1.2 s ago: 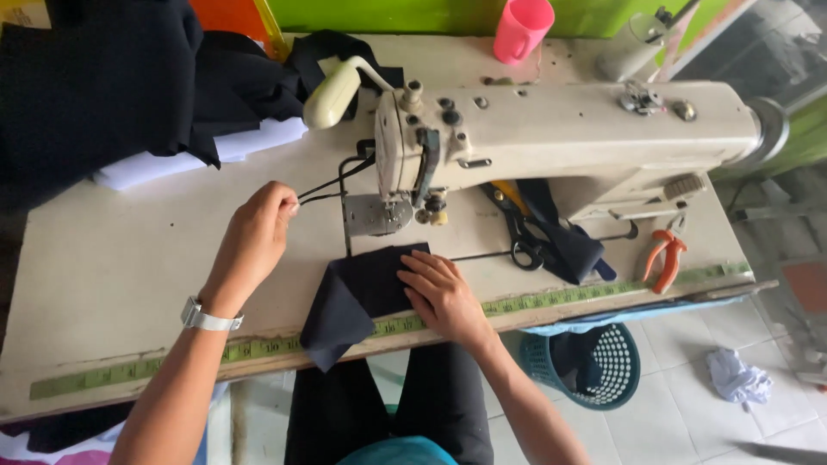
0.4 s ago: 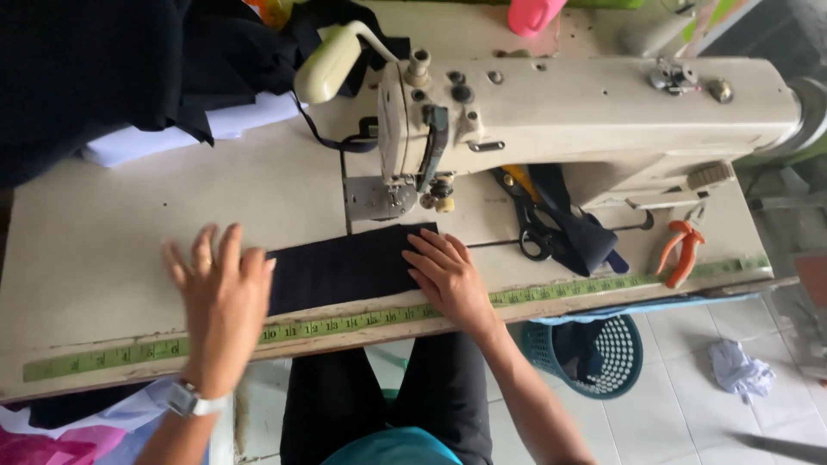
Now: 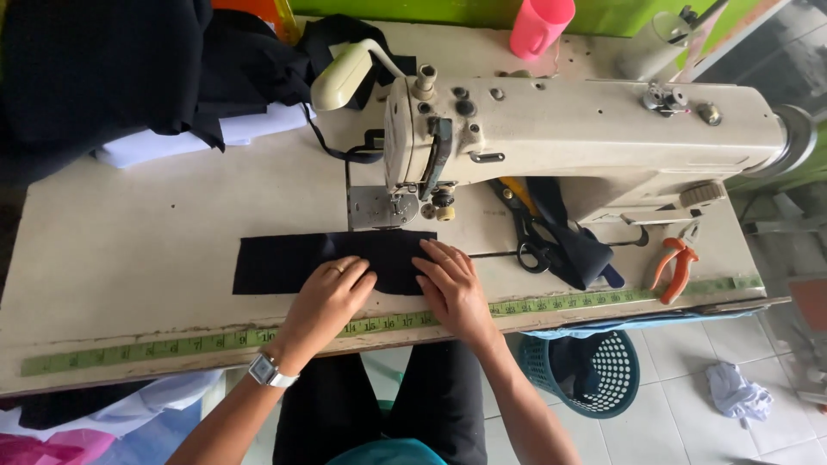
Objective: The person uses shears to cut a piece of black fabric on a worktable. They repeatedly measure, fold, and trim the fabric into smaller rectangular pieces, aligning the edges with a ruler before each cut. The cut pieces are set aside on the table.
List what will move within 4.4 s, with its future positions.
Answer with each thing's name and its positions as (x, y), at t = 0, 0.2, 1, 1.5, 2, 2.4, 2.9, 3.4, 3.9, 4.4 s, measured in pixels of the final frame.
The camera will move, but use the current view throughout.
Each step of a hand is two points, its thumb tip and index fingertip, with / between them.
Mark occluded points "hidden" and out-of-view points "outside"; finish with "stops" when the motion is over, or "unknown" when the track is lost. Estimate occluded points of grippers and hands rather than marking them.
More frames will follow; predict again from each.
long black fabric rectangle: (323, 261) (324, 260) (309, 262) (309, 262) (318, 260) (346, 267) (338, 272) (332, 268) (334, 266) (337, 259)
black fabric scrap: hidden hidden (374, 253) (376, 252) (387, 262) (325, 234) (337, 171) stops
left hand: (365, 290)/(371, 279) (361, 285)/(365, 279) (380, 289)/(377, 284) (378, 284)/(377, 287) (370, 260)/(365, 269) (296, 224)/(299, 234) (295, 255)/(296, 229) (345, 290)/(352, 286) (345, 276)/(346, 270) (306, 266)/(313, 261)
right hand: (417, 279)/(413, 263) (407, 295)/(409, 282) (402, 283)/(406, 284) (409, 306)/(405, 302) (391, 322)/(395, 293) (379, 322)/(381, 288) (384, 319)/(379, 295) (403, 311)/(404, 287) (408, 269)/(405, 268) (414, 252)/(417, 247)

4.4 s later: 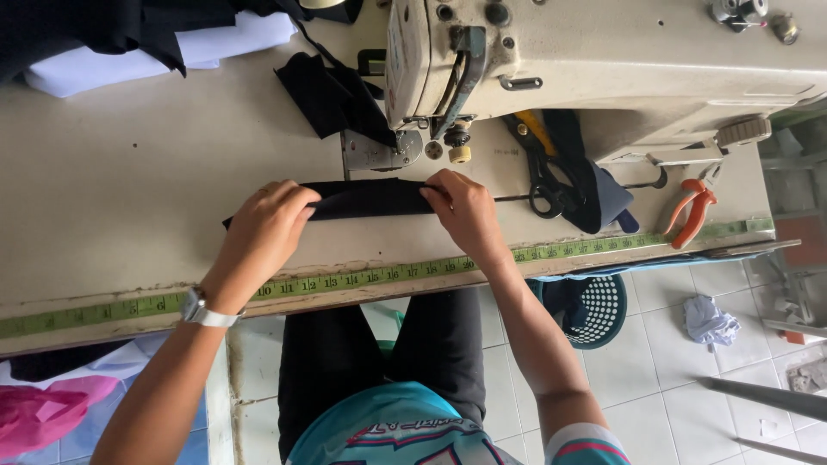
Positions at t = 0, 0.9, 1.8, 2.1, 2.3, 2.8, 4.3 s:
long black fabric rectangle: (339, 201) (328, 206) (315, 200) (319, 204) (303, 213) (302, 212) (294, 181)
left hand: (305, 211)/(313, 205) (270, 218)/(265, 208) (223, 204)/(239, 218) (243, 238)/(269, 214) (353, 208)/(371, 201) (386, 185)/(392, 179) (387, 191)/(392, 173)
right hand: (425, 193)/(429, 187) (425, 192)/(430, 180) (424, 190)/(418, 190) (437, 210)/(413, 199) (434, 211)/(412, 200) (435, 215)/(413, 202) (425, 187)/(403, 173)

